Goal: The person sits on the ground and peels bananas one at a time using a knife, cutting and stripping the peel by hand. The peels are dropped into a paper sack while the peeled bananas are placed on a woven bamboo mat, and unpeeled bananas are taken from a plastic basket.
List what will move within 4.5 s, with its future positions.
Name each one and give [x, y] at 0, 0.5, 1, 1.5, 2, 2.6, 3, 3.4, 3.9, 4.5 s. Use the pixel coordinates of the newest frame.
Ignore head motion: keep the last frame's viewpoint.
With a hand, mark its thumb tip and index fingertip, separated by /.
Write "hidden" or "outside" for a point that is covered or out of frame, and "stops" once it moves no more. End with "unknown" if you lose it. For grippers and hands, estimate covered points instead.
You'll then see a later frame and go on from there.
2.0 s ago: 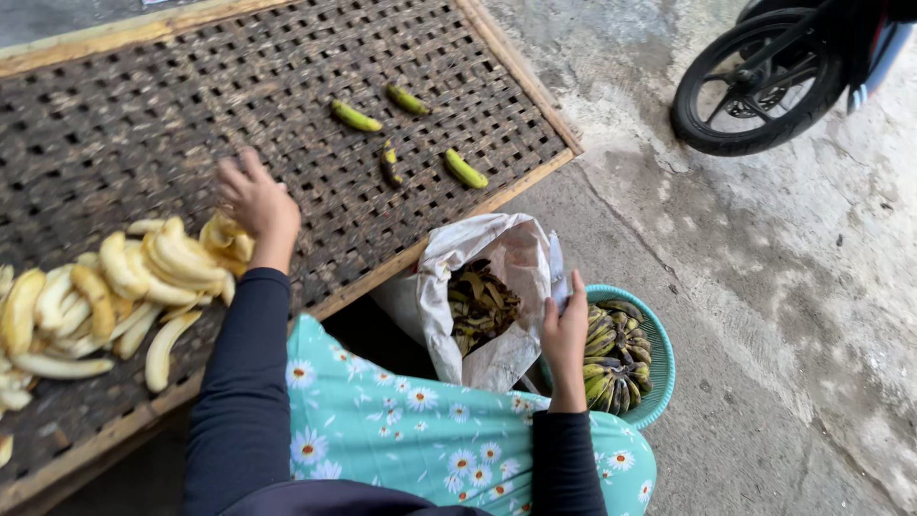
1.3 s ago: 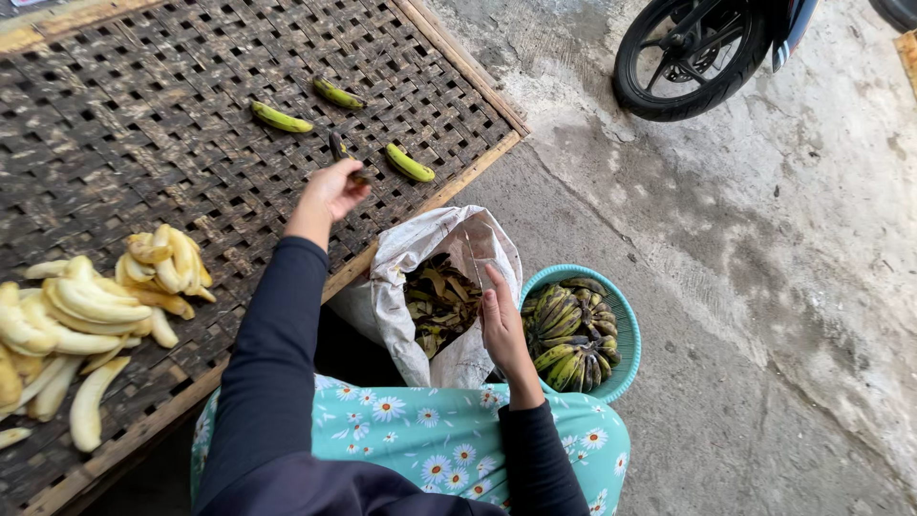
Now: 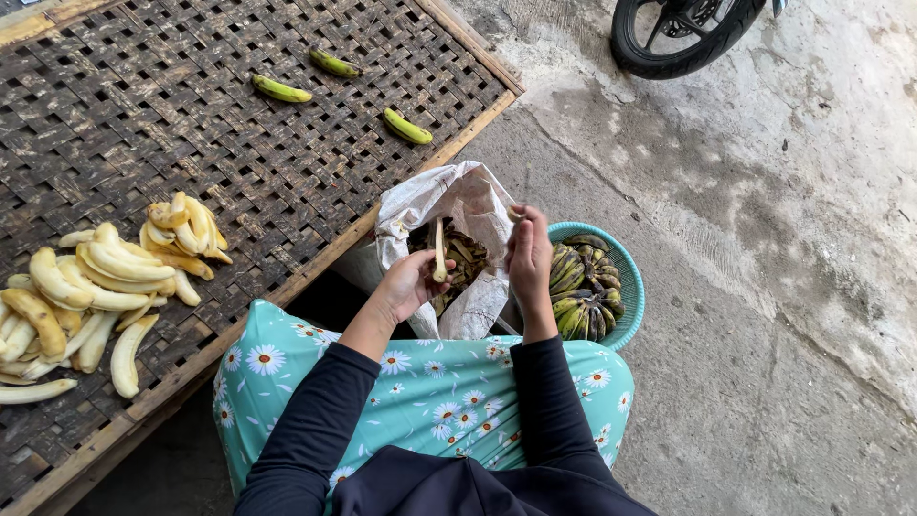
kitchen knife: [512, 229] [476, 228] [501, 233] [497, 239] [458, 238] [509, 230] [444, 260] [467, 247] [509, 232] [483, 237]
dark-skinned banana: [438, 251] [442, 245] [446, 241] [395, 231] [431, 244] [424, 244] [398, 245] [411, 245] [397, 245] [423, 262]
left hand: [431, 248]/[443, 254] [451, 253]/[441, 235] [455, 251]/[451, 229] [394, 224]/[390, 208] [442, 247]/[454, 242] [419, 234]/[415, 216] [369, 210]/[385, 207] [389, 213]/[410, 211] [377, 214]/[396, 211] [409, 224]/[430, 225]
right hand: [523, 223]/[509, 212] [461, 238]/[489, 229] [482, 236]/[478, 240] [473, 242]/[473, 232] [455, 250]/[456, 247] [490, 232]/[484, 237] [432, 278]/[433, 233] [442, 267]/[447, 241] [487, 246]/[485, 236] [461, 247]/[458, 250]

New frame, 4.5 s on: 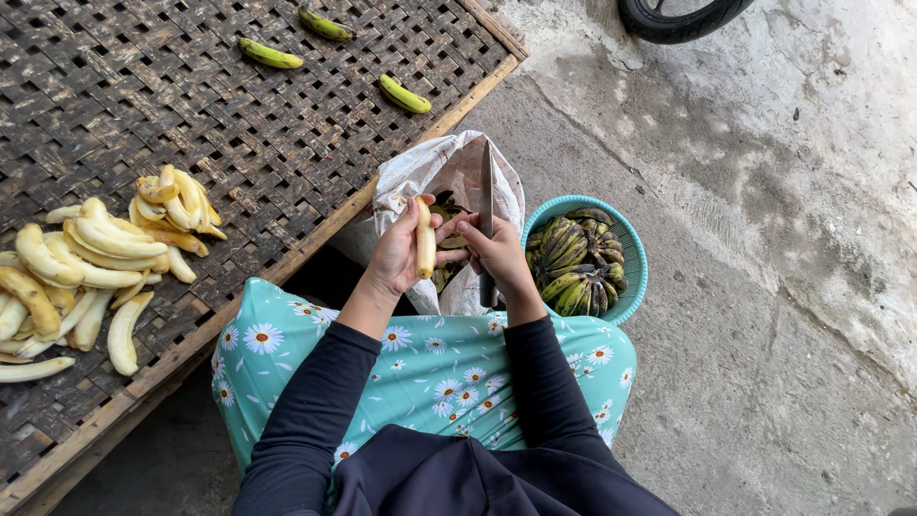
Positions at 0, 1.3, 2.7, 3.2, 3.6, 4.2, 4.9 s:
kitchen knife: [486, 212] [551, 250] [411, 251] [397, 252] [404, 236] [437, 220] [505, 192]
dark-skinned banana: [424, 238] [401, 231] [380, 226] [382, 223] [398, 231] [408, 222] [154, 204]
left hand: [409, 199]/[431, 200] [383, 198]/[399, 191] [344, 198]/[362, 193] [351, 194]/[367, 192] [375, 200]/[389, 199] [423, 190]/[427, 184] [226, 93]/[214, 74]
right hand: [463, 223]/[460, 226] [537, 242]/[528, 231] [418, 269]/[407, 227] [416, 266]/[401, 227] [421, 255]/[410, 217] [434, 235]/[437, 186] [501, 217]/[521, 183]

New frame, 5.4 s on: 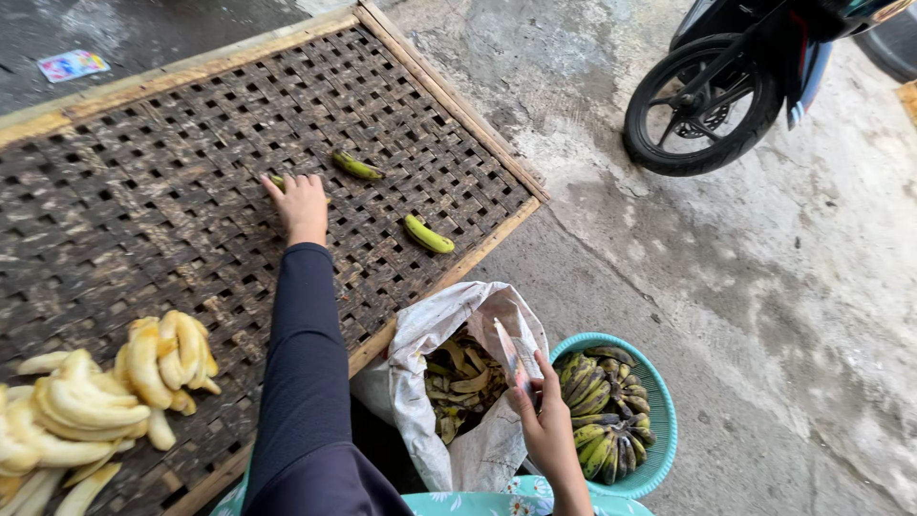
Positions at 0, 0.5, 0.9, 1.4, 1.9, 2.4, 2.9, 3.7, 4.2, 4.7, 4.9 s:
kitchen knife: [516, 361] [516, 385] [500, 376] [505, 369] [509, 361] [494, 357] [442, 418] [472, 369] [492, 354] [497, 370] [515, 365]
green banana with dark tip: [282, 182] [369, 166] [356, 190] [396, 230] [380, 243] [370, 296] stops
bright green banana: [427, 235] [427, 235] [427, 235] [427, 235] [404, 249] [416, 326] [410, 383] [458, 407] [446, 405] [465, 407] [457, 403]
left hand: [318, 188]/[310, 177] [368, 158]/[373, 141] [352, 186]/[351, 180] [392, 251]/[401, 227] [382, 258]/[376, 243] [400, 286]/[413, 283] [415, 350]/[422, 345] [445, 374]/[454, 370] [446, 377]/[445, 362] [466, 392]/[463, 367] [448, 367]/[449, 342]
right hand: [517, 392]/[540, 353] [508, 400]/[526, 363] [499, 401]/[515, 364] [505, 397]/[521, 361] [508, 392]/[525, 357] [495, 381]/[509, 339] [447, 442]/[455, 383] [479, 387]/[481, 371] [501, 366]/[502, 347] [476, 377]/[475, 373] [499, 362]/[494, 362]

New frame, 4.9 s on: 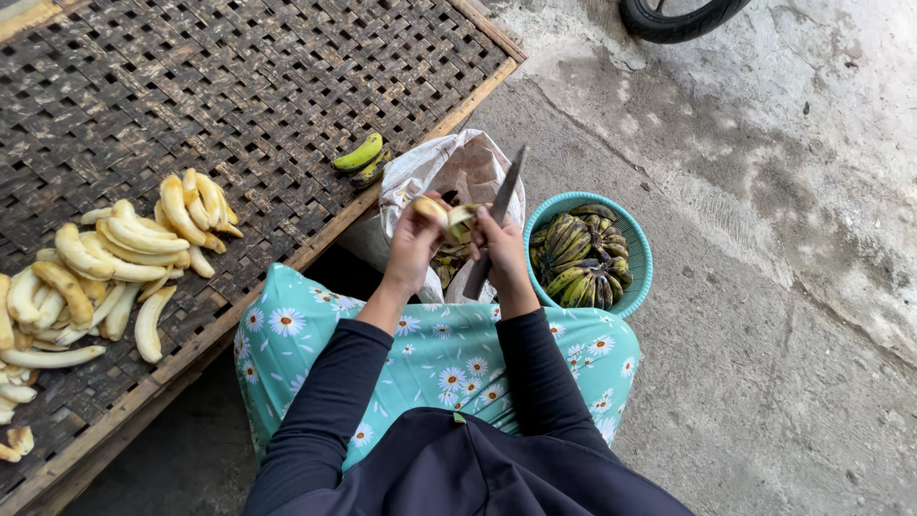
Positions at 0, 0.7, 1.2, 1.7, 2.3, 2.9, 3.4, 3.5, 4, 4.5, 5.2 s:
kitchen knife: [497, 212] [518, 213] [521, 212] [473, 215] [506, 212] [472, 222] [496, 197] [500, 207] [411, 250] [407, 247] [432, 242]
bright green banana: [433, 214] [428, 198] [449, 208] [428, 217] [446, 231] [451, 220] [440, 229] [436, 226] [390, 216] [393, 218] [417, 228]
left hand: [435, 215]/[435, 196] [442, 179]/[414, 160] [471, 194]/[449, 173] [440, 202]/[440, 199] [446, 232]/[454, 217] [435, 211]/[445, 202] [425, 206]/[431, 196] [404, 193]/[422, 186] [365, 191]/[383, 182] [372, 193]/[386, 188] [407, 211]/[417, 201]
right hand: [483, 210]/[478, 213] [498, 209]/[497, 189] [493, 223]/[492, 213] [460, 233]/[462, 228] [498, 203]/[499, 201] [464, 224]/[461, 223] [482, 212]/[480, 217] [480, 214]/[489, 210] [419, 265]/[409, 228] [419, 263]/[411, 229] [433, 245]/[427, 209]

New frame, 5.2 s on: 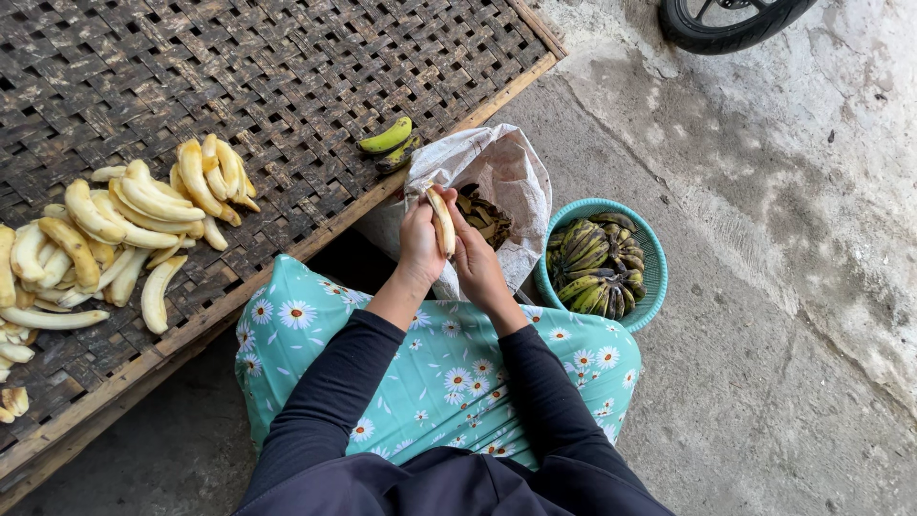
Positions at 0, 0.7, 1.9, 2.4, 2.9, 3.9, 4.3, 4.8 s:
kitchen knife: [453, 236] [497, 209] [471, 218] [460, 234] [466, 232] [505, 213] [487, 210] [518, 214]
green banana with dark tip: [385, 136] [385, 136] [451, 186] [462, 208] [463, 208] [458, 205] [458, 198] [470, 209]
bright green banana: [441, 221] [223, 141] [194, 197] stops
left hand: [428, 200]/[440, 192] [249, 155]/[240, 143] [449, 176]/[458, 183] [452, 202]/[463, 203] [454, 198]/[469, 211] [461, 214]/[471, 207] [461, 217]/[467, 200] [462, 216]/[469, 191]
right hand: [454, 240]/[452, 202] [498, 232]/[516, 195] [478, 241]/[493, 194] [464, 252]/[476, 207] [470, 251]/[483, 206] [493, 206]/[492, 195] [475, 229]/[476, 221] [500, 213]/[494, 214]

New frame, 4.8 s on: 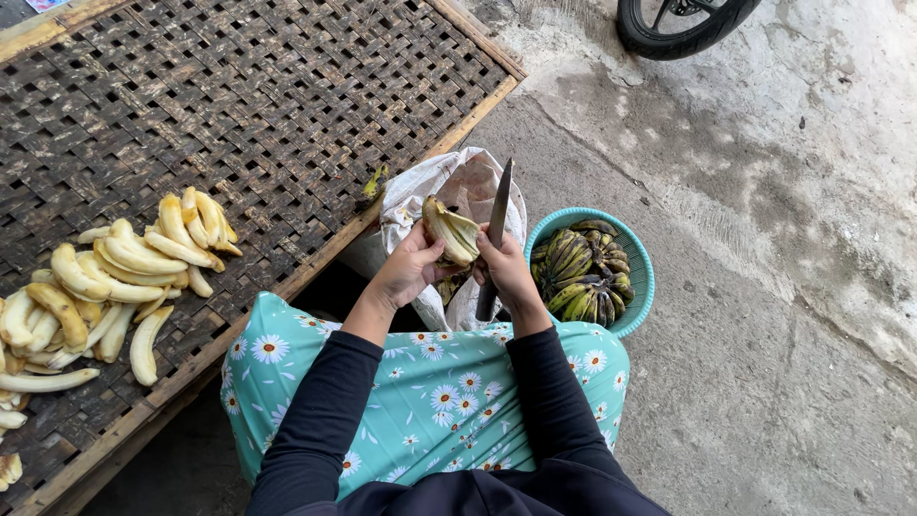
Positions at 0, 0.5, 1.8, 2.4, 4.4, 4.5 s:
kitchen knife: [496, 232] [492, 241] [434, 249] [405, 266] [487, 219] [489, 218]
green banana with dark tip: [446, 232] [438, 245] [383, 239] [374, 243] [157, 229] [164, 233]
left hand: [440, 240]/[446, 215] [449, 251]/[455, 231] [351, 214]/[366, 212] [336, 225]/[359, 217] [166, 178]/[139, 169] [289, 165]/[266, 153]
right hand: [478, 233]/[473, 235] [480, 237]/[473, 239] [445, 259]/[440, 227] [417, 279]/[401, 253] [492, 243]/[503, 204] [493, 245]/[506, 205]

